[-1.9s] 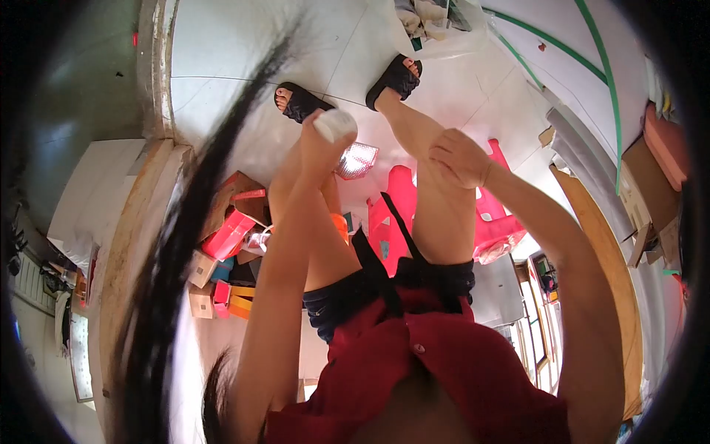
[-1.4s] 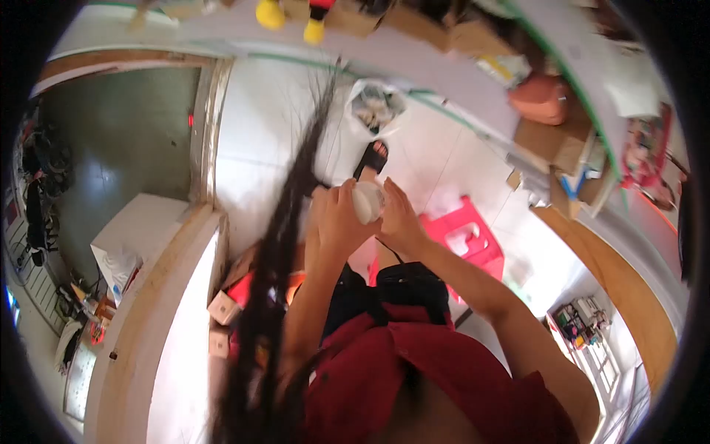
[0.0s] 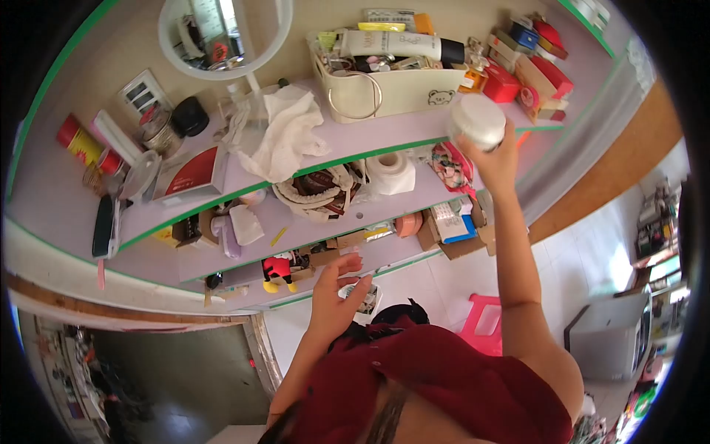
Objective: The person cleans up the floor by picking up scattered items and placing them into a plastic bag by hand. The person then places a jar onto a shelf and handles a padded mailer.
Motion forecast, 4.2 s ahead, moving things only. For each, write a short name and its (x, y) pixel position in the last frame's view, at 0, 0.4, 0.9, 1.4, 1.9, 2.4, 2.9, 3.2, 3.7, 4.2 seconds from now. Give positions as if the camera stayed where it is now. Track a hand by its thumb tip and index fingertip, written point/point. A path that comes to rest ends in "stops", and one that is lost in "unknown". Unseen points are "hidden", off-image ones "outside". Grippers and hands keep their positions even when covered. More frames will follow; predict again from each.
white jar: (476, 122) (452, 95) hidden hidden hidden hidden hidden hidden hidden hidden
silver padded mailer with red label: (414, 381) (414, 381) (414, 381) (414, 381) (414, 381) (414, 381) (416, 380) (410, 365) (429, 350) (400, 344)
small thin black clip: hidden hidden hidden hidden (400, 392) (399, 387) (398, 381) (397, 376) hidden hidden
left hand: (367, 278)/(357, 255) (343, 290)/(341, 269) (366, 337)/(369, 325) (370, 400)/(374, 393) (369, 385)/(369, 380) (358, 378)/(359, 373) (361, 375)/(362, 371) (388, 362)/(389, 358) (424, 339)/(435, 328) (402, 376)/(439, 343)
right hand: (457, 137)/(489, 111) (460, 108)/(488, 99) (404, 362)/(418, 353) (370, 413)/(376, 411) (388, 397)/(389, 396) (394, 387)/(396, 387) (409, 377)/(408, 380) (404, 372)/(405, 373) (422, 366)/(424, 365) (404, 367)/(407, 364)

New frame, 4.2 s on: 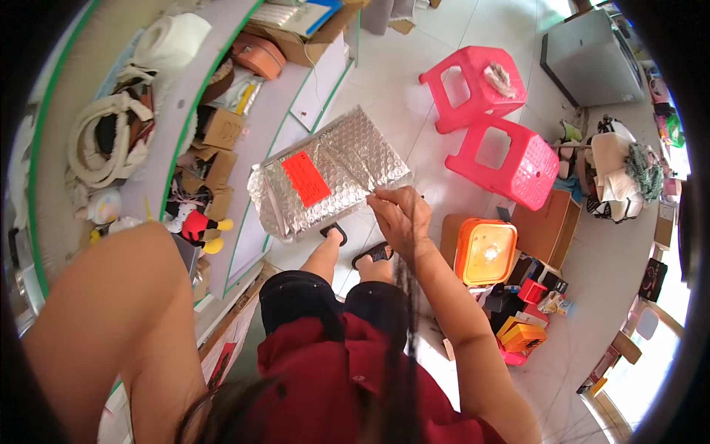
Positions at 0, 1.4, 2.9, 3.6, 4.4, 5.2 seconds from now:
silver padded mailer with red label: (327, 175) (286, 258) (110, 233) (127, 334) hidden hidden
right hand: (374, 199)/(369, 194) (332, 237)/(325, 232) (147, 180)/(167, 204) unknown

